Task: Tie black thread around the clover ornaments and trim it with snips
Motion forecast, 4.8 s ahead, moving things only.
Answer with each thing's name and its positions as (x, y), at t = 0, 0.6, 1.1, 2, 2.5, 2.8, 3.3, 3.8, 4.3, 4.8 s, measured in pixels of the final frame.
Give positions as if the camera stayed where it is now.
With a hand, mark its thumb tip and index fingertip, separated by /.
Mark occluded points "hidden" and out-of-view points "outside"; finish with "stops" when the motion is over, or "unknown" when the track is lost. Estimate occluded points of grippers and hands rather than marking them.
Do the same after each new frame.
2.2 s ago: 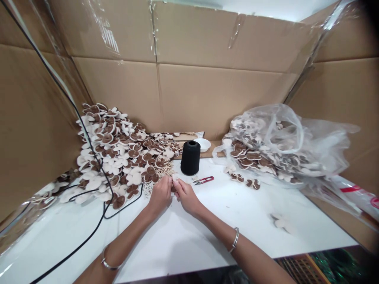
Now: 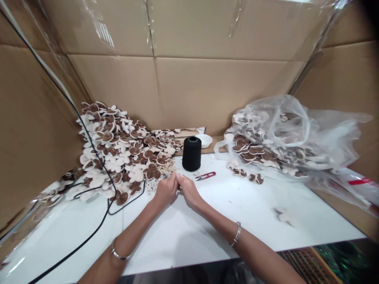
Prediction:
left hand: (177, 178)/(176, 183) (177, 174)/(175, 183) (178, 173)/(176, 183) (178, 170)/(177, 179) (179, 169)/(179, 177) (179, 168)/(179, 176) (179, 170)/(179, 177) stops

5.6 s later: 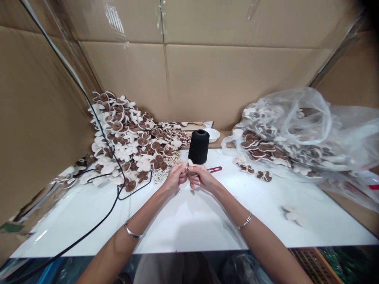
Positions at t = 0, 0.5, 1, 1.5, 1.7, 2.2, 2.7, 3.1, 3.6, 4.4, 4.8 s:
left hand: (188, 163)/(183, 172) (187, 163)/(182, 172) (185, 166)/(183, 175) (187, 161)/(180, 171) (187, 161)/(180, 172) (186, 159)/(180, 172) (181, 155)/(178, 168) (172, 155)/(170, 156) (170, 158)/(168, 148) (184, 165)/(182, 164) (186, 167)/(183, 168)
right hand: (189, 169)/(195, 174) (188, 168)/(193, 174) (186, 170)/(193, 177) (187, 166)/(191, 174) (187, 166)/(192, 173) (187, 165)/(193, 172) (182, 169)/(188, 178) (187, 168)/(187, 168) (185, 173)/(187, 175) (186, 170)/(184, 177) (185, 171)/(184, 180)

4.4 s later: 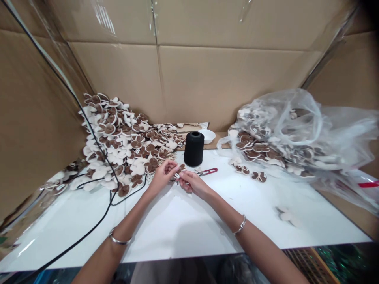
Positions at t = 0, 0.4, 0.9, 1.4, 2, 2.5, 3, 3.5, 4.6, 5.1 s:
brown and white clover ornament: (181, 170) (182, 172) (185, 169) (184, 169) (184, 168) (183, 166) (183, 165) (186, 165) stops
left hand: (178, 168)/(177, 166) (180, 170)/(177, 171) (183, 176)/(179, 177) (180, 173)/(178, 179) (180, 170)/(177, 177) (181, 169)/(177, 178) (180, 167)/(177, 176) (162, 156)/(157, 167) unknown
right hand: (180, 173)/(179, 180) (180, 174)/(179, 183) (183, 172)/(185, 180) (183, 173)/(187, 181) (183, 173)/(191, 179) unknown

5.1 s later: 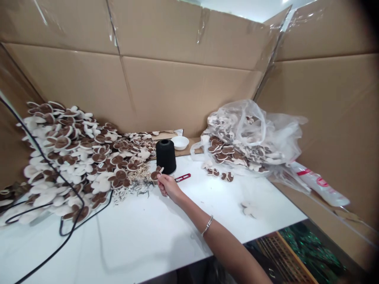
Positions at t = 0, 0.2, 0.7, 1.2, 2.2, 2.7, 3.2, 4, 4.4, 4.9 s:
brown and white clover ornament: (156, 174) (157, 174) (153, 176) (150, 184) (148, 186) (146, 185) stops
red thread snips: (181, 178) (181, 178) (181, 178) (181, 178) (181, 178) (178, 180) (179, 181) (158, 188) stops
right hand: (157, 174)/(161, 183) (157, 174)/(161, 183) (158, 178)/(161, 187) (155, 186)/(157, 194) (154, 187)/(158, 196) (187, 180)/(180, 174) (185, 181)/(181, 182) (156, 180)/(159, 193) stops

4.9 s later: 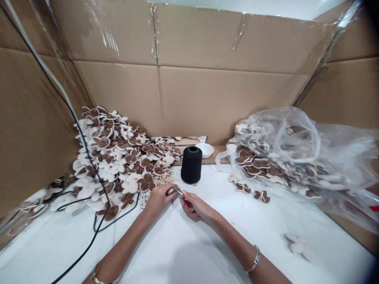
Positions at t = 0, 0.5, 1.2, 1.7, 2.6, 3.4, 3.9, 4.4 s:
brown and white clover ornament: (172, 190) (172, 190) (172, 187) (173, 188) (175, 189) (182, 194) (180, 187) (181, 186)
red thread snips: (184, 198) (184, 197) (183, 194) (183, 194) (184, 196) (194, 185) stops
left hand: (175, 193)/(177, 189) (176, 192)/(178, 190) (175, 188)/(176, 181) (175, 190)/(178, 182) (178, 191)/(181, 185) (186, 198)/(189, 191) (184, 193)/(183, 180) (180, 187)/(179, 191)
right hand: (182, 189)/(185, 203) (182, 188)/(184, 202) (184, 188)/(181, 197) (184, 188)/(181, 198) (185, 189)/(182, 198) (196, 180)/(191, 189) (184, 188)/(186, 189) (185, 189)/(186, 190)

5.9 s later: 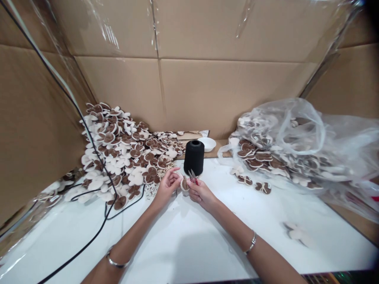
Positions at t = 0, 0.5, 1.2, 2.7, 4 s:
left hand: (181, 178)/(181, 172) (180, 178)/(178, 181) (180, 176)/(178, 177) (181, 179)/(183, 177) (181, 179)/(182, 183)

